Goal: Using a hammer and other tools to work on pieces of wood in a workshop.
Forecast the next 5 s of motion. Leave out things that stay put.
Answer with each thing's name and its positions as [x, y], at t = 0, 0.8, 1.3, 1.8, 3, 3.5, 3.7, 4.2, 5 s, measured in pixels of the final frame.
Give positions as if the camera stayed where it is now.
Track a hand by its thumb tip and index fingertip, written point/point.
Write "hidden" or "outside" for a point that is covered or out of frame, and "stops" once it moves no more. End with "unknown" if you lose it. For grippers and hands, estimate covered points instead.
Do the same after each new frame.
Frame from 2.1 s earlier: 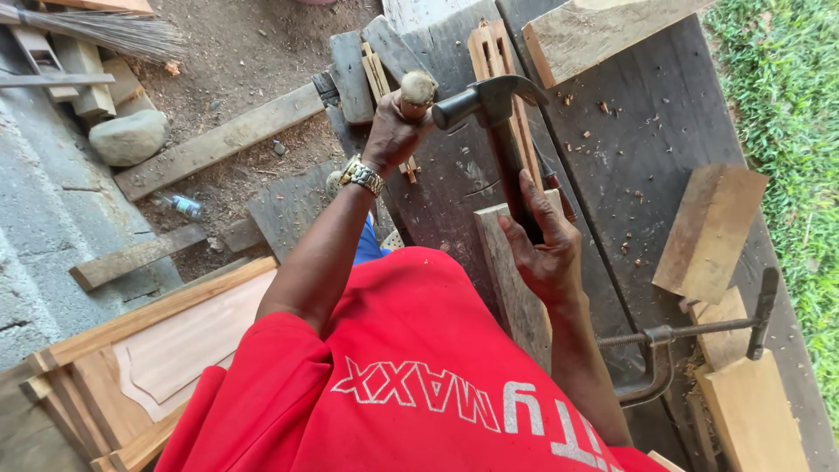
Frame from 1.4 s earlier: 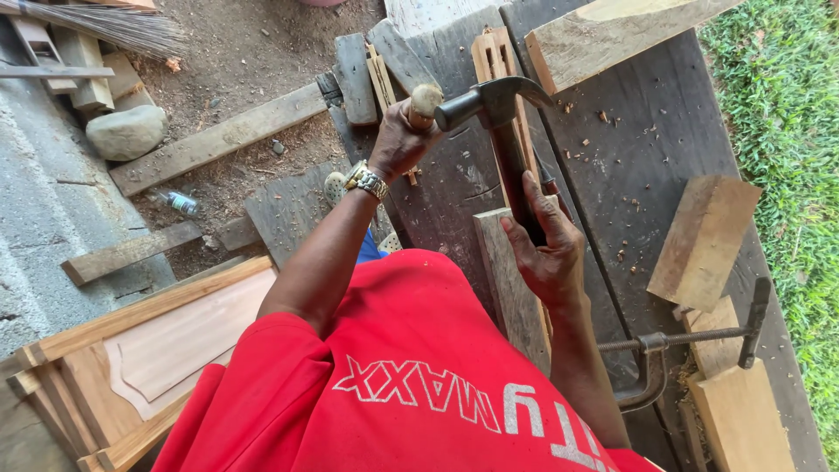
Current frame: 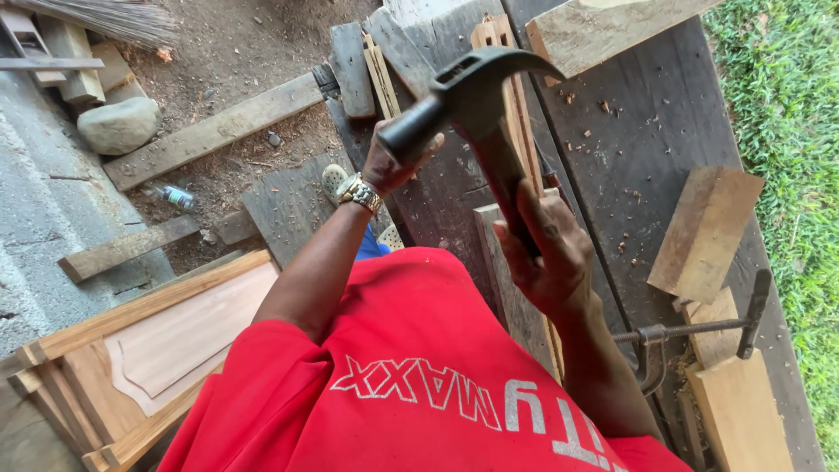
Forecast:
claw hammer: [493, 138] [475, 151] [492, 150] [494, 140] [503, 184] [485, 266] [505, 266] [520, 273] [525, 246]
chisel with pale wooden handle: [422, 152] [446, 170] [415, 109] [410, 135] [431, 153] [391, 90] [404, 97] [567, 111] [591, 183]
narrow chisel with red handle: [563, 197] [563, 197] [563, 197] [563, 197] [563, 197] [563, 197] [563, 197] [563, 197] [596, 184]
left hand: [436, 142]/[428, 128] [453, 169]/[464, 153] [441, 122]/[437, 115] [445, 138]/[431, 131] [459, 160]/[447, 149] [428, 98]/[417, 108] [433, 118]/[427, 119] [537, 128]/[565, 102] [569, 181]/[576, 173]
right hand: [496, 227]/[521, 185] [487, 223]/[500, 174] [495, 230]/[514, 182] [496, 224]/[520, 177] [490, 244]/[514, 219] [479, 306]/[502, 294] [483, 299]/[504, 296] [495, 290]/[522, 298] [508, 253]/[534, 265]

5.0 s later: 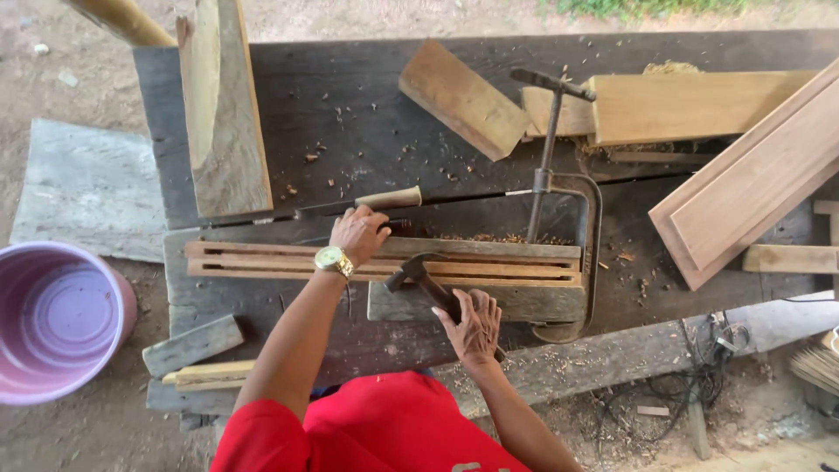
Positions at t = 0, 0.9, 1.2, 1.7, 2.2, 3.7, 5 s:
claw hammer: [437, 294] [442, 308] [463, 331] outside outside outside outside
narrow chisel with red handle: [391, 222] [363, 215] [314, 394] outside outside outside outside
left hand: [389, 233]/[385, 220] [367, 228]/[357, 208] [321, 411]/[317, 390] outside outside outside outside
right hand: [438, 312]/[459, 291] [444, 328]/[462, 310] [463, 352]/[481, 341] outside outside outside outside

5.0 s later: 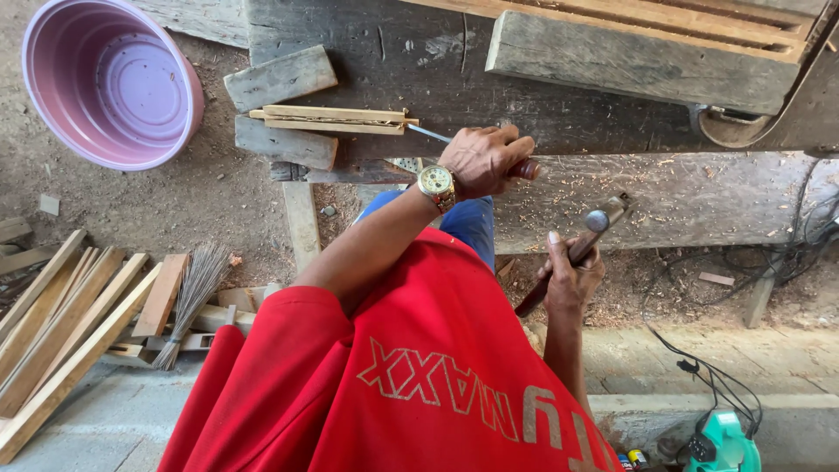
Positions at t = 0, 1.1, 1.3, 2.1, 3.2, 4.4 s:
claw hammer: [579, 246] [558, 203] [609, 208] [541, 214] [533, 202] [534, 190]
narrow chisel with red handle: [477, 151] [474, 141] [474, 142] [479, 154] [472, 148] [374, 130]
left hand: [519, 176]/[517, 155] [524, 147]/[518, 137] [521, 157]/[523, 138] [532, 162]/[517, 150] [519, 148]/[515, 141] [410, 103]/[392, 124]
right hand: [555, 237]/[565, 245] [539, 221]/[540, 199] [569, 202]/[578, 195] [525, 226]/[518, 223] [520, 222]/[519, 216] [509, 202]/[515, 196]

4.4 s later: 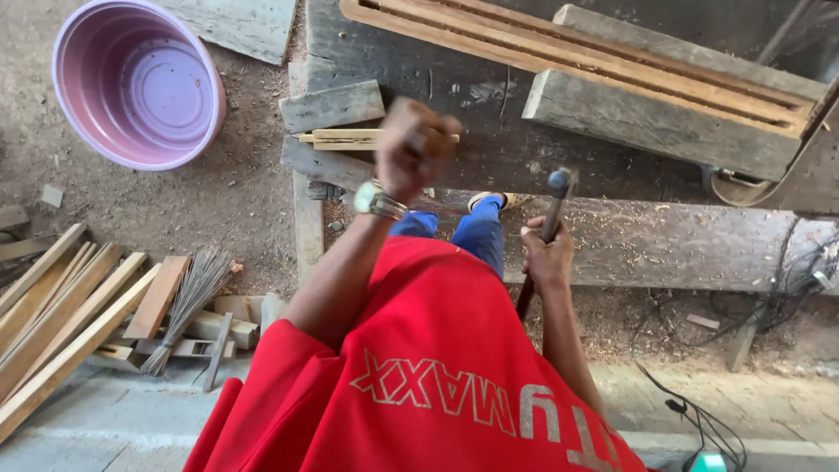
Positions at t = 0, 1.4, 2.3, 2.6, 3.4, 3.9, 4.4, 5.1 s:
claw hammer: [551, 223] [535, 249] [537, 259] [557, 265] [570, 269] [582, 263] [567, 245] [593, 250]
narrow chisel with red handle: [417, 147] [372, 168] [409, 165] [492, 196] [482, 187] [481, 185] [477, 184] [489, 189]
short grooved wood piece: [364, 139] [383, 146] [383, 157] stops
left hand: [455, 126]/[436, 143] [415, 166]/[413, 150] [457, 163]/[460, 141] [540, 226]/[537, 209] [532, 213]/[529, 197] [537, 203]/[527, 194] [521, 205]/[528, 187] [541, 207]/[534, 195]
right hand: [525, 231]/[532, 226] [512, 257]/[522, 254] [514, 266]/[524, 269] [534, 266]/[544, 271] [544, 262]/[554, 273] [555, 254]/[560, 254] [543, 245]/[545, 237] [561, 247]/[568, 241]

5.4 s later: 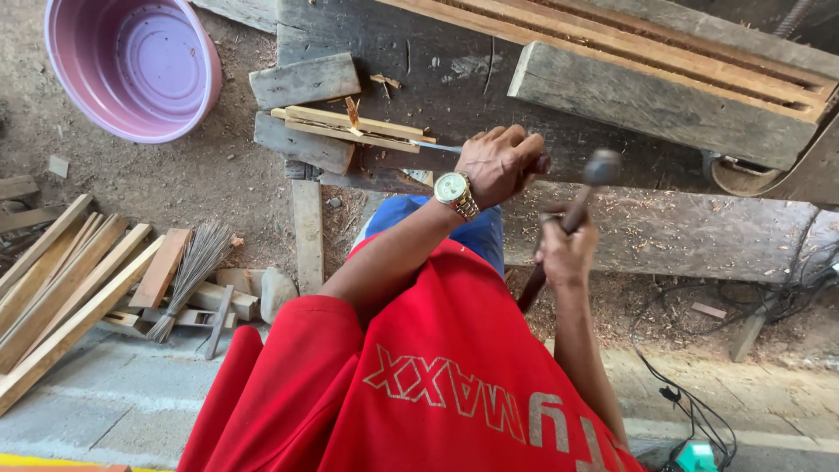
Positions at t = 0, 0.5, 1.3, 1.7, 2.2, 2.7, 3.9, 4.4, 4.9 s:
claw hammer: [574, 216] [557, 216] [572, 221] [553, 213] [529, 213] [559, 223] [529, 203] [545, 193] [551, 196]
narrow chisel with red handle: [482, 153] [475, 157] [482, 161] [475, 157] [460, 163] [459, 168] [431, 157] [421, 144] [298, 131]
left hand: [540, 167]/[532, 153] [534, 168]/[530, 155] [533, 164]/[522, 154] [525, 168]/[511, 158] [497, 169]/[488, 161] [507, 178]/[492, 167] [477, 162]/[476, 150] [470, 153]/[470, 144] [282, 99]/[270, 96]
right hand: [546, 220]/[548, 208] [542, 229]/[538, 218] [547, 230]/[552, 221] [534, 232]/[529, 229] [523, 226]/[520, 216] [540, 225]/[545, 219] [524, 214]/[528, 204] [537, 212]/[539, 196] [537, 217]/[550, 203]

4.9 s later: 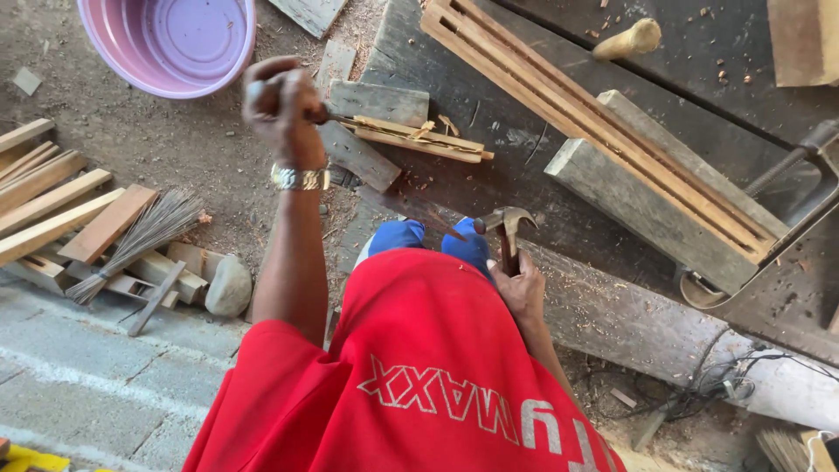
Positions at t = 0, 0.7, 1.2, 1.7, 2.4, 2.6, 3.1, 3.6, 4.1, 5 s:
claw hammer: [510, 249] [619, 167] [634, 158] stops
narrow chisel with red handle: [304, 111] [423, 189] [537, 144] [540, 150] [483, 150] [480, 151] [448, 171] [429, 165] [496, 202] [499, 223]
short grooved wood piece: [417, 139] [417, 139] [417, 139] [368, 140] [395, 161] [394, 168] stops
left hand: [299, 73]/[287, 65] [453, 187]/[455, 176] [541, 191]/[565, 153] [405, 148]/[397, 131] [358, 154]/[354, 155] [303, 166]/[295, 158] [430, 214]/[417, 201] [467, 212]/[417, 190] [461, 203]/[414, 194] [466, 204]/[413, 197]
right hand: [492, 263]/[504, 254] [605, 178]/[626, 163] [544, 147]/[523, 154] [534, 164]/[532, 166] [478, 172]/[484, 171] [472, 173]/[481, 170] [440, 192]/[452, 170] [422, 190]/[436, 163] [506, 217]/[502, 202] [511, 235]/[503, 216]

